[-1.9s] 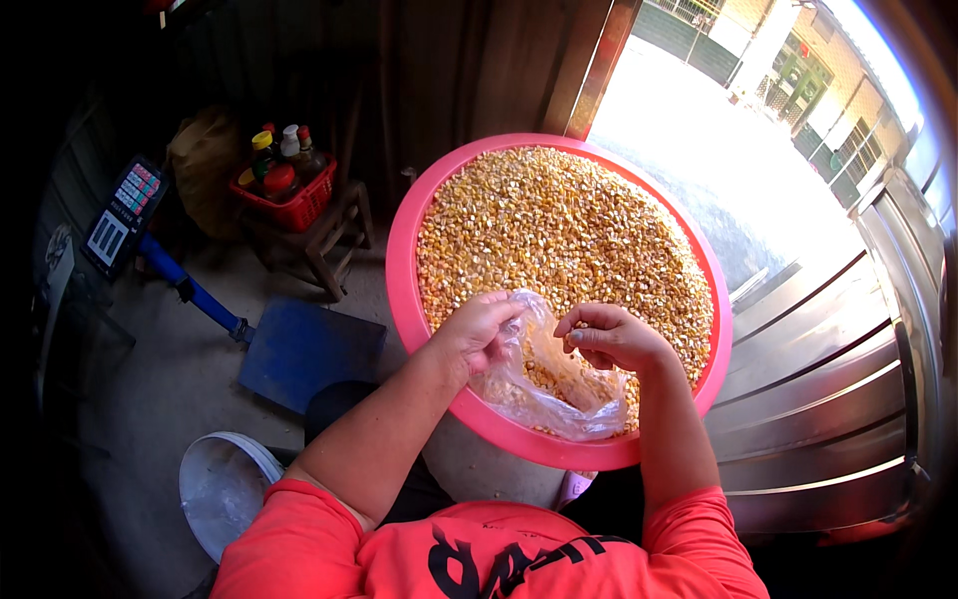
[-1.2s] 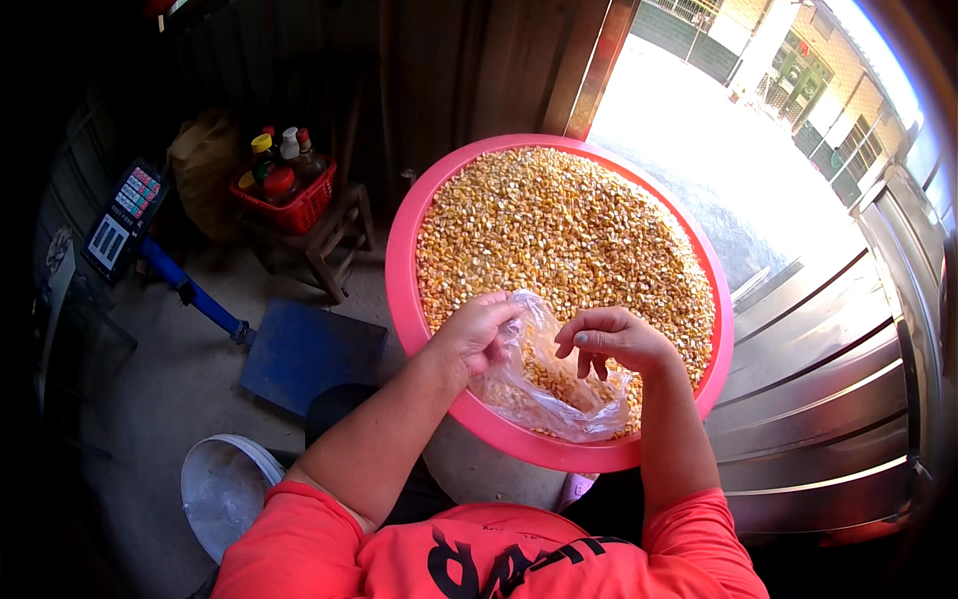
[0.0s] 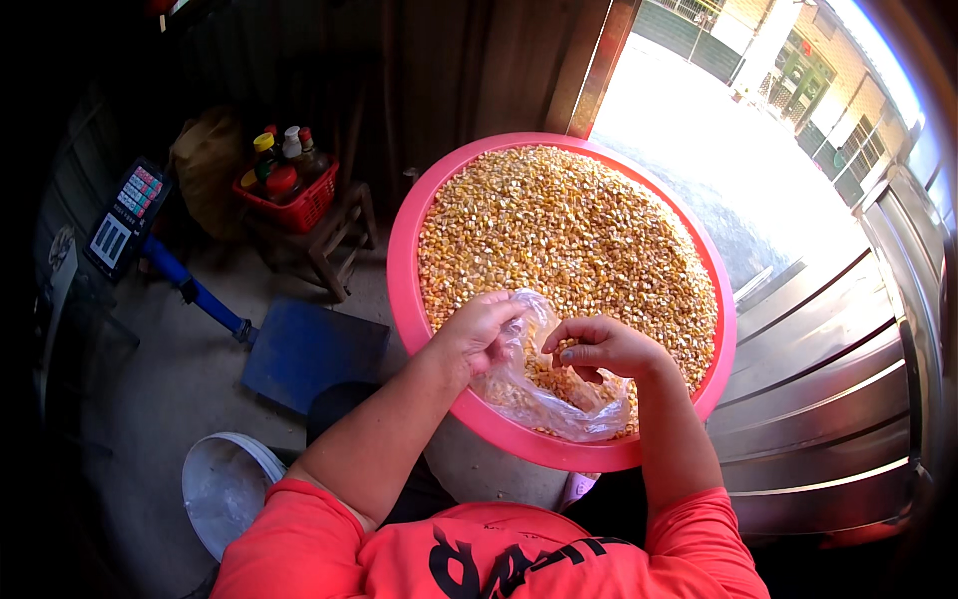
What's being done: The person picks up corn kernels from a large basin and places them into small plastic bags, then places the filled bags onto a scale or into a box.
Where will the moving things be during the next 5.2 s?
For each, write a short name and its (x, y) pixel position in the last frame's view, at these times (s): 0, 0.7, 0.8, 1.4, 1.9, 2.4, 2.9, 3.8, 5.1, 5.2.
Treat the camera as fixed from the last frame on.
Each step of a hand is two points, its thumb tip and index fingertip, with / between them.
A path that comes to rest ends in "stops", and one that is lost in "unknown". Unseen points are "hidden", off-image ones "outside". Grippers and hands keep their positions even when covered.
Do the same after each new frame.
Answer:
right hand: (563, 358)/(550, 351) (560, 361)/(536, 337) (574, 344)/(548, 326) (567, 344)/(562, 333) (566, 341)/(561, 337) (561, 350)/(548, 345) (559, 390)/(543, 390) (570, 349)/(563, 347) (590, 315)/(579, 316) (591, 314)/(584, 309)

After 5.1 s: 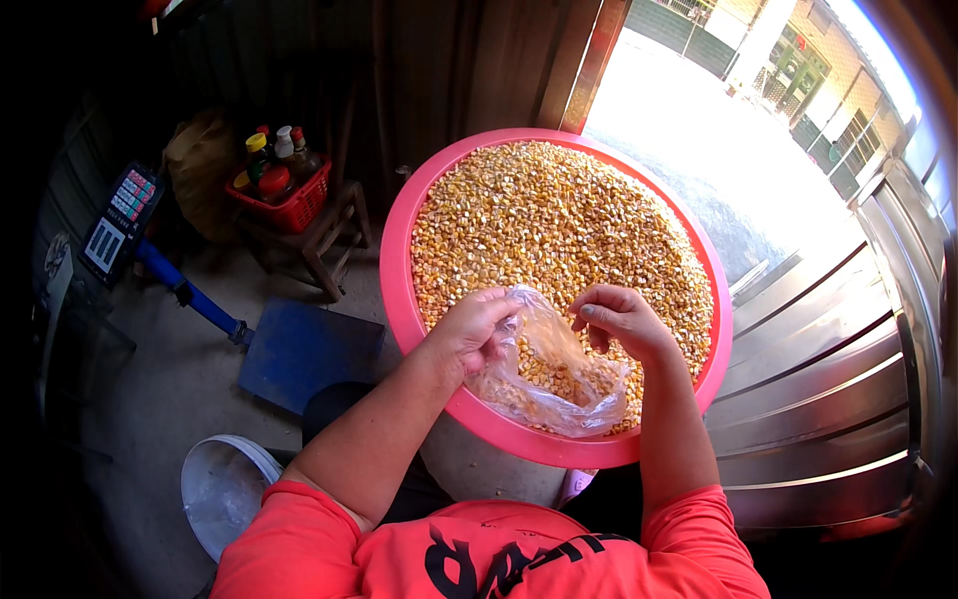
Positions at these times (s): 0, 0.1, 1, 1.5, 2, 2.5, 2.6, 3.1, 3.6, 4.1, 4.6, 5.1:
clear plastic bag: (543, 373) (544, 373) (545, 374) (542, 373) (543, 373) (542, 373) (542, 373) (542, 373) (540, 375) (540, 370) (521, 351) (529, 340)
right hand: (584, 311)/(574, 312) (586, 309)/(579, 304) (571, 322)/(568, 318) (564, 367)/(546, 368) (585, 311)/(574, 311) (564, 354)/(558, 351) (567, 346)/(561, 343) (568, 354)/(551, 347) (568, 365)/(545, 362) (576, 336)/(567, 321) (578, 363)/(559, 345) (606, 290)/(605, 289)

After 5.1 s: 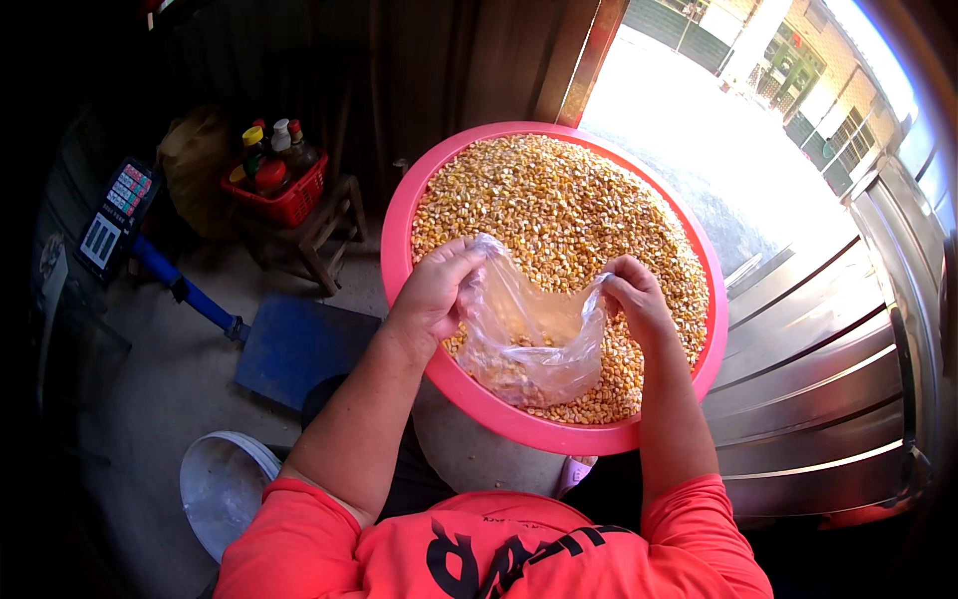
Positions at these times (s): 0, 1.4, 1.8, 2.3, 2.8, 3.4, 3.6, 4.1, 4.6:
clear plastic bag: (530, 329) (564, 300) (548, 308) (521, 328) (522, 331) (528, 335) (529, 338) stops
left hand: (482, 249)/(491, 253) (511, 229)/(527, 224) (502, 250)/(516, 259) (478, 251)/(497, 249) (497, 272)/(505, 262) (513, 279)/(518, 264) (518, 283)/(522, 268) stops
right hand: (605, 281)/(604, 279) (691, 267)/(686, 253) (642, 265)/(639, 261) (585, 358)/(573, 350) (578, 323)/(577, 325) (570, 355)/(563, 350) (584, 316)/(581, 315) (571, 307)/(545, 294) (557, 344)/(530, 327)

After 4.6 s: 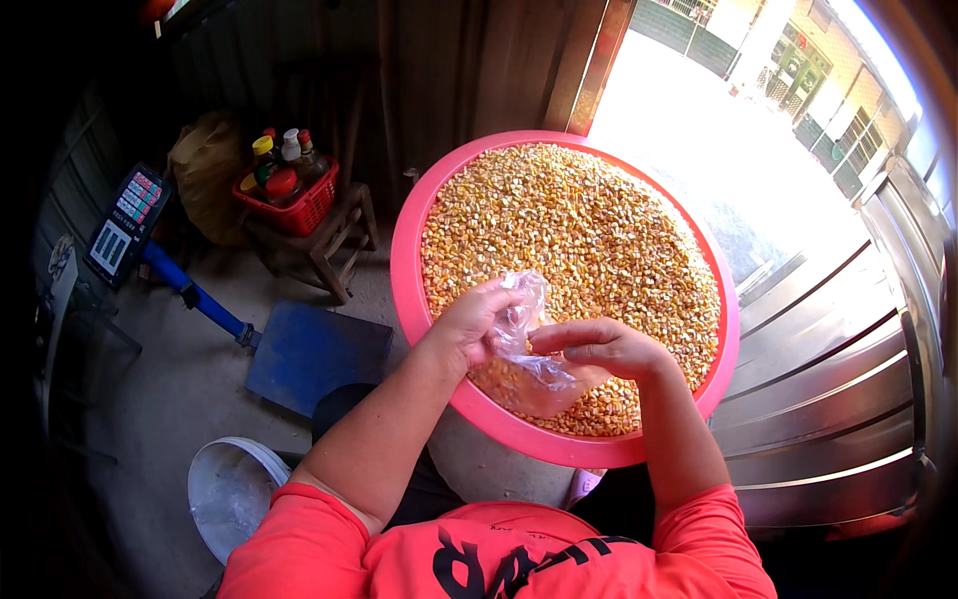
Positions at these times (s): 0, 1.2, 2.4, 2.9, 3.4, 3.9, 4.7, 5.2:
clear plastic bag: (539, 356) (539, 350) (536, 354) (534, 353) (537, 353) (529, 354) (527, 343) (518, 331)
left hand: (522, 296)/(532, 283) (521, 291)/(526, 282) (523, 292)/(528, 284) (523, 292)/(528, 284) (523, 292)/(529, 285) (524, 291)/(532, 282) (505, 275)/(518, 265) (486, 270)/(499, 259)
right hand: (566, 356)/(539, 339) (593, 331)/(591, 328) (598, 320)/(588, 308) (587, 364)/(579, 353) (578, 332)/(573, 327) (534, 358)/(527, 342) (561, 332)/(562, 324) (561, 354)/(551, 332)

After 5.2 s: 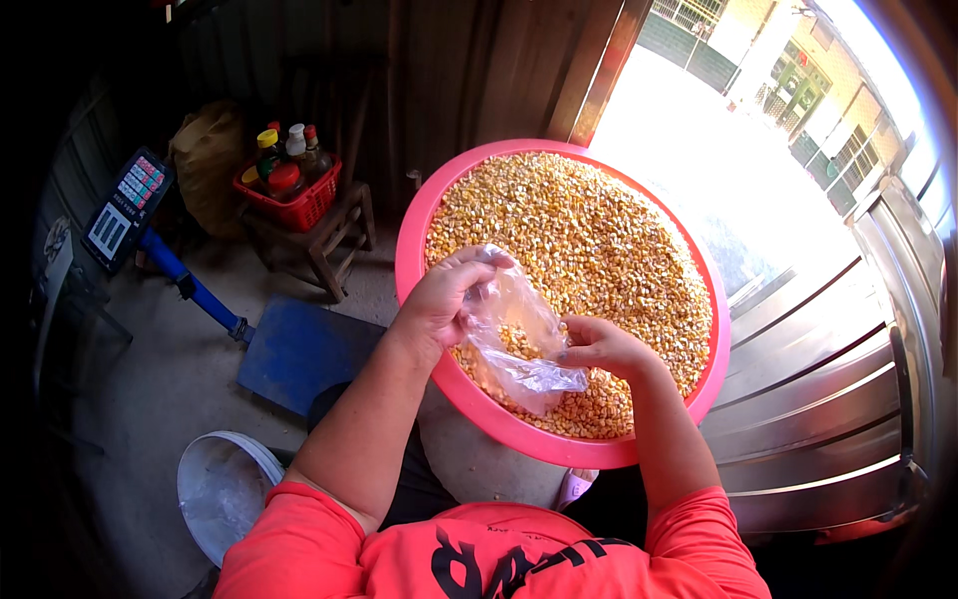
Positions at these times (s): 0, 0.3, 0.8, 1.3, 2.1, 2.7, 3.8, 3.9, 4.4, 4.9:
clear plastic bag: (518, 334) (522, 331) (528, 322) (531, 320) (536, 322) (620, 277) (613, 294) (612, 297) (619, 304) (634, 330)
left hand: (491, 274)/(504, 263) (480, 267)/(490, 252) (467, 259)/(478, 248) (469, 257)/(480, 245) (476, 250)/(487, 246) (526, 199)/(542, 210) (507, 202)/(518, 215) (514, 191)/(522, 208) (575, 168)/(588, 189) (733, 184)/(723, 161)
right hand: (558, 358)/(548, 337) (574, 333)/(572, 324) (608, 301)/(611, 291) (629, 295)/(623, 279) (629, 282)/(627, 278) (729, 244)/(718, 239) (724, 234)/(711, 233) (730, 233)/(717, 231) (733, 237)/(720, 232) (747, 171)/(732, 125)

